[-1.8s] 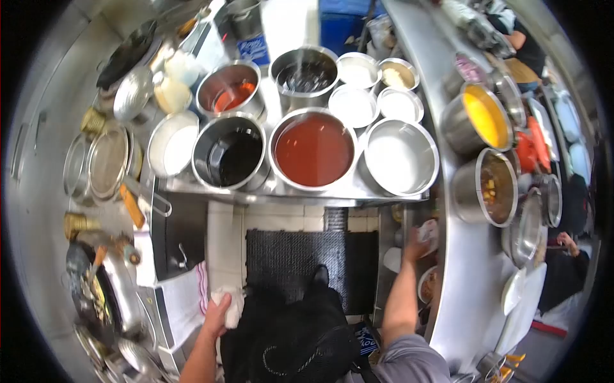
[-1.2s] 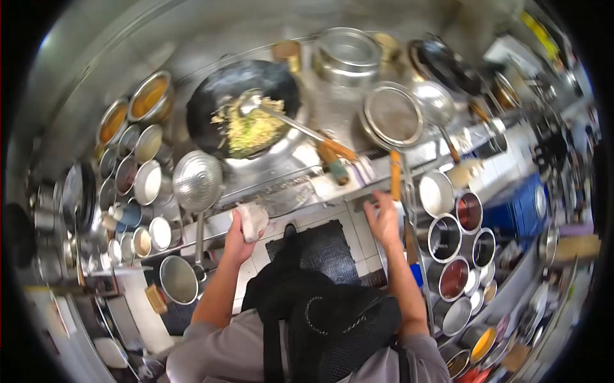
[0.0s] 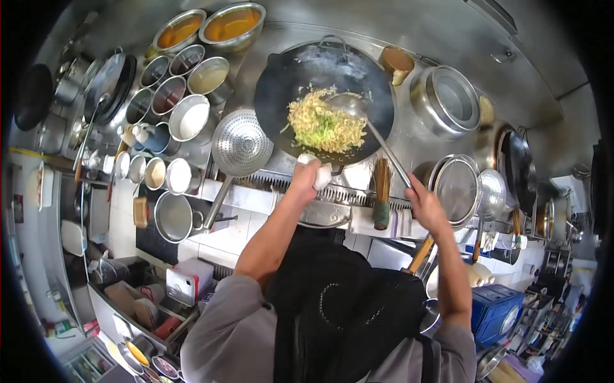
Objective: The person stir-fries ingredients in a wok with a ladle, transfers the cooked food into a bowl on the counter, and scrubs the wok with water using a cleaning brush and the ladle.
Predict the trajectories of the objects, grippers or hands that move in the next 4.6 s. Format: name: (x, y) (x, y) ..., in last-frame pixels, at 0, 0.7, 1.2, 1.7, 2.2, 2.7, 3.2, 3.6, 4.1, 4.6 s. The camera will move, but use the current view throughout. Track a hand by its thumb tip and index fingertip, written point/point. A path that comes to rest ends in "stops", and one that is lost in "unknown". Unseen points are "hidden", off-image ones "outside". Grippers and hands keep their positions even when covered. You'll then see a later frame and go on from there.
black wok: (324, 103) (322, 125) (327, 121) (320, 151) (330, 140) (330, 123) (322, 138) (326, 126) (327, 99) (326, 99)
steel ladle with wooden handle: (384, 144) (358, 180) (357, 155) (368, 180) (369, 187) (358, 156) (363, 171) (363, 148) (386, 124) (346, 75)
white cloth: (317, 170) (311, 190) (309, 203) (304, 239) (320, 212) (315, 192) (301, 228) (308, 215) (312, 161) (313, 161)
fried rice: (325, 124) (314, 126) (324, 106) (329, 107) (329, 126) (322, 131) (325, 114) (327, 112) (324, 107) (318, 105)
left hand: (319, 164)/(320, 162) (311, 187)/(314, 185) (312, 193)/(314, 190) (315, 220)/(314, 210) (323, 196)/(328, 197) (316, 188)/(321, 190) (308, 217)/(309, 207) (310, 202)/(311, 198) (317, 153)/(317, 149) (316, 155)/(317, 152)
right hand: (414, 192)/(415, 176) (395, 225)/(393, 204) (382, 198)/(384, 178) (406, 210)/(402, 191) (416, 219)/(409, 197) (390, 204)/(389, 184) (392, 212)/(390, 193) (385, 196)/(385, 174) (403, 105)/(402, 107) (334, 30)/(343, 52)

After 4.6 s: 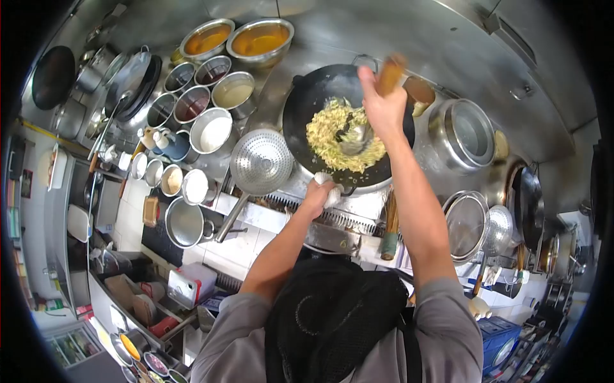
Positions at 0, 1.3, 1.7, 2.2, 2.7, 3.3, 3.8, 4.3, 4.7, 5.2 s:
black wok: (347, 126) (347, 124) (349, 123) (349, 124) (350, 125) (347, 125) (345, 123) (346, 122) (340, 153) (342, 165)
steel ladle with wooden handle: (369, 110) (411, 130) (415, 112) (378, 89) (346, 123) (398, 132) (392, 114) (394, 138) (389, 185) (398, 185)
white cloth: (329, 189) (330, 191) (329, 191) (329, 190) (327, 189) (327, 191) (329, 190) (328, 189) (317, 222) (326, 225)
fried rice: (341, 137) (336, 111) (337, 112) (340, 128) (342, 148) (349, 116) (348, 121) (341, 119) (326, 158) (338, 185)
left hand: (332, 183)/(334, 179) (333, 185)/(335, 178) (332, 182)/(334, 175) (332, 183)/(334, 176) (331, 181)/(333, 177) (332, 182)/(333, 177) (333, 183)/(333, 177) (333, 181)/(333, 177) (324, 207)/(325, 203) (325, 233)/(328, 229)
right hand: (364, 68)/(370, 90) (447, 88)/(439, 106) (440, 73)/(434, 90) (400, 58)/(398, 78) (321, 117)/(338, 132) (418, 107)/(415, 127) (417, 94)/(414, 112) (414, 101)/(411, 120) (418, 158)/(414, 175) (424, 166)/(420, 183)

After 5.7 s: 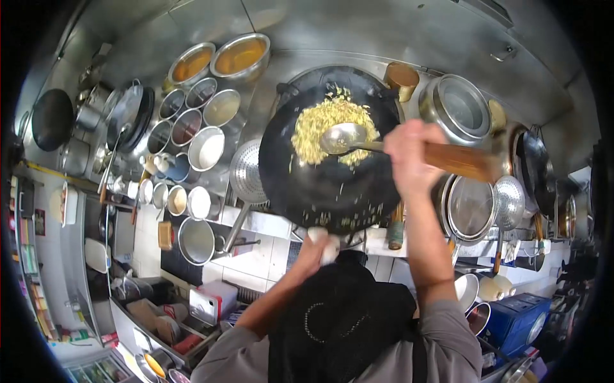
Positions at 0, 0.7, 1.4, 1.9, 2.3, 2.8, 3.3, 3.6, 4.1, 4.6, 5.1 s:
black wok: (331, 161) (332, 123) (332, 121) (334, 119) (337, 131) (335, 149) (337, 163) (333, 160) (332, 119) (329, 123) (332, 134)
steel ladle with wooden handle: (384, 147) (365, 123) (383, 100) (348, 95) (353, 119) (358, 184) (374, 205) (402, 138) (332, 154) (346, 165) (387, 171)
white cloth: (325, 244) (326, 189) (327, 190) (327, 187) (330, 190) (327, 218) (332, 235) (328, 243) (325, 186) (330, 183) (327, 194)
fried rice: (328, 127) (314, 115) (311, 108) (314, 117) (324, 142) (333, 150) (332, 147) (323, 131) (312, 135) (309, 139) (323, 151)
left hand: (330, 231)/(328, 221) (331, 179)/(331, 175) (331, 182)/(333, 177) (331, 177)/(334, 173) (332, 179)/(334, 175) (328, 209)/(333, 205) (332, 213)/(338, 210) (333, 226)/(332, 215) (330, 178)/(331, 172) (337, 173)/(337, 172) (330, 185)/(331, 182)
right hand: (410, 123)/(412, 140) (372, 106)/(376, 125) (400, 59)/(397, 75) (369, 70)/(368, 86) (364, 93)/(362, 111) (372, 170)/(374, 186) (395, 199)/(390, 213) (459, 115)/(450, 134) (342, 177)/(344, 169) (369, 208)/(367, 183) (414, 229)/(416, 204)

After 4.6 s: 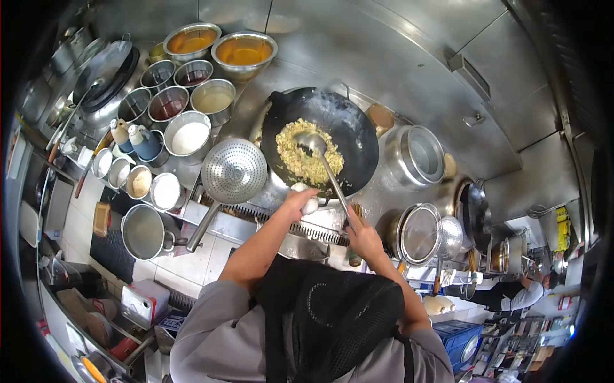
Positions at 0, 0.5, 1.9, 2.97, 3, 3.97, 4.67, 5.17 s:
black wok: (319, 143) (322, 154) (337, 163) (306, 178) (307, 172) (327, 175) (327, 169) (340, 179)
steel ladle with wooden handle: (334, 184) (370, 196) (398, 190) (358, 224) (357, 225) (381, 212) (376, 236) (388, 225)
white cloth: (307, 198) (307, 207) (310, 234) (271, 235) (271, 232) (308, 223) (277, 238) (314, 229)
fried rice: (307, 153) (318, 167) (335, 153) (340, 166) (338, 167) (376, 132) (360, 178) (388, 162)
left hand: (316, 189)/(315, 189) (311, 199)/(312, 197) (318, 225)/(320, 218) (279, 230)/(281, 222) (278, 228)/(278, 217) (310, 230)/(315, 227) (283, 234)/(273, 215) (319, 222)/(322, 224)
right hand: (348, 225)/(350, 203) (386, 246)/(389, 226) (384, 242)/(397, 225) (376, 261)/(371, 248) (375, 262)/(370, 249) (389, 270)/(388, 244) (391, 262)/(383, 249) (396, 273)/(394, 252)

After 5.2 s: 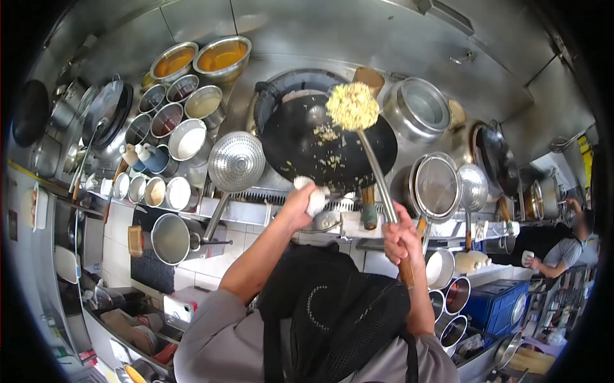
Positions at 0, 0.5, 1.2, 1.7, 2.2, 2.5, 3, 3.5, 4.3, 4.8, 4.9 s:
black wok: (329, 143) (316, 144) (313, 158) (310, 132) (312, 122) (307, 117) stops
steel ladle with wooden handle: (376, 172) (368, 183) (372, 177) (361, 183) (347, 186) (350, 178) (293, 268) outside outside outside outside
white cloth: (312, 195) (299, 189) (305, 218) (283, 214) (302, 180) (277, 196) (295, 336) (329, 363) (358, 379) outside outside
fried rice: (352, 106) (342, 125) (340, 122) (328, 134) (316, 132) (299, 122) (214, 274) outside outside outside outside
left hand: (315, 187)/(319, 188) (303, 183)/(307, 182) (307, 196)/(313, 193) (286, 207)/(272, 192) (303, 169)/(305, 167) (268, 178)/(275, 181) (280, 328)/(281, 329) (320, 365)/(323, 366) outside/(355, 381) outside outside
right hand: (395, 222)/(391, 201) (388, 221)/(383, 204) (394, 213)/(386, 196) (383, 214)/(375, 201) (370, 216)/(363, 201) (380, 213)/(367, 194) (348, 263)/(319, 254) (298, 376)/(280, 374) outside outside outside

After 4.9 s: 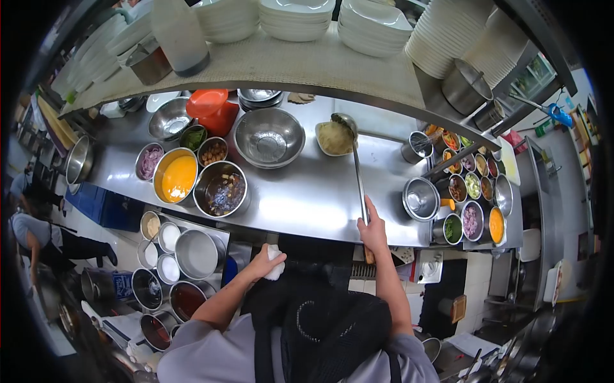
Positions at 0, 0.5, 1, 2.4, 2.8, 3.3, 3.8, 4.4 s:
steel ladle with wooden handle: (359, 180) (363, 179) (377, 176) outside outside outside outside outside
white cloth: (274, 262) (290, 269) (308, 259) (354, 366) outside outside outside hidden
left hand: (285, 254)/(272, 248) (301, 261)/(281, 253) (321, 251)/(303, 240) (350, 371)/(362, 368) outside outside outside outside
right hand: (360, 219)/(369, 196) (379, 219)/(374, 197) (384, 216)/(389, 193) outside outside outside outside outside

